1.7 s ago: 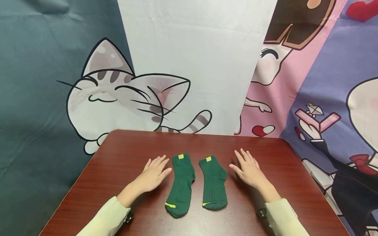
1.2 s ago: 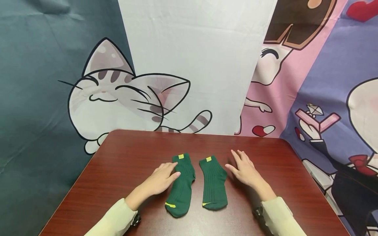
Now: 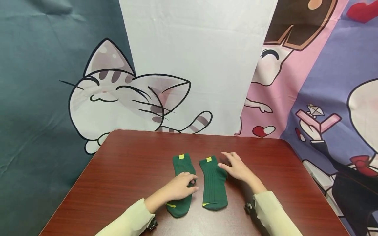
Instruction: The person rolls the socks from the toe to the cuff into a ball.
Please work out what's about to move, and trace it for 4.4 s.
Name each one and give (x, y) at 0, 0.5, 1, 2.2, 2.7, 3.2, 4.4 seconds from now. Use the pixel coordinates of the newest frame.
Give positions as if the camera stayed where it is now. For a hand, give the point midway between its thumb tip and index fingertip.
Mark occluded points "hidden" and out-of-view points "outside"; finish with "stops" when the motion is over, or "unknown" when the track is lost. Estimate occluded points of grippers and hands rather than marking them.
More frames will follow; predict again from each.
green sock with yellow tag: (214, 183) (214, 183) (214, 183) (213, 182) (211, 180) (208, 179) (193, 177)
left hand: (198, 185) (203, 190) (204, 196) (204, 196) (200, 197) (197, 195) (181, 193)
right hand: (221, 160) (218, 162) (216, 165) (217, 169) (215, 162) (214, 161) (199, 159)

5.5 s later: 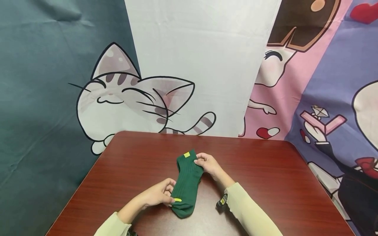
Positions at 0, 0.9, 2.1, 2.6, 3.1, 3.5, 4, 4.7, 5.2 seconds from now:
left hand: (175, 195) (176, 194) (186, 219) (188, 217) (185, 223) (183, 218) (182, 215) (183, 216) (181, 212)
right hand: (193, 161) (194, 164) (188, 171) (189, 171) (191, 177) (191, 206) (192, 218) (192, 215) (193, 212)

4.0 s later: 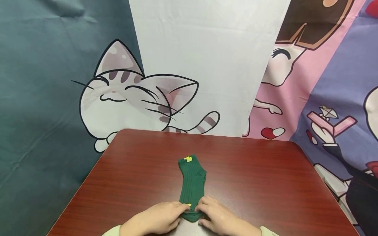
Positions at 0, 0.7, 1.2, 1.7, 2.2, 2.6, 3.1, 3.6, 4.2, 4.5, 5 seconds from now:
left hand: (185, 216) (186, 218) (184, 213) (186, 212) (186, 216) (187, 214) (187, 208) (185, 206) (187, 207) (187, 211) (187, 210)
right hand: (195, 219) (195, 217) (196, 213) (195, 212) (196, 216) (196, 215) (196, 209) (199, 205) (198, 207) stops

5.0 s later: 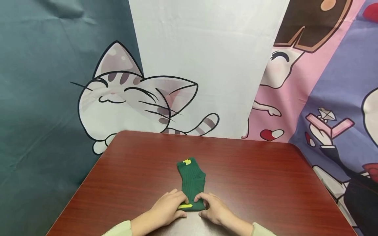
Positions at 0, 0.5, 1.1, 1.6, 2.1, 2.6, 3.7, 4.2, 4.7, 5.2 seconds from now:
left hand: (187, 213) (187, 208) (188, 204) (188, 203) (188, 205) (189, 204) (188, 201) stops
right hand: (196, 211) (196, 208) (197, 205) (198, 203) (198, 205) (198, 210) (197, 203) (198, 202) (199, 196) (197, 198)

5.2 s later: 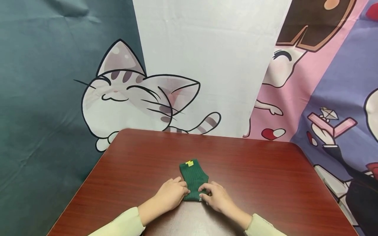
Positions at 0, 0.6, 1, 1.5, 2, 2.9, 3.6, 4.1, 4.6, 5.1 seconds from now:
left hand: (188, 196) (187, 204) (188, 200) (189, 199) (189, 194) (189, 193) (191, 196) stops
right hand: (198, 196) (197, 205) (197, 202) (199, 200) (200, 196) (200, 192) (201, 192) (201, 192) (199, 199) (199, 197)

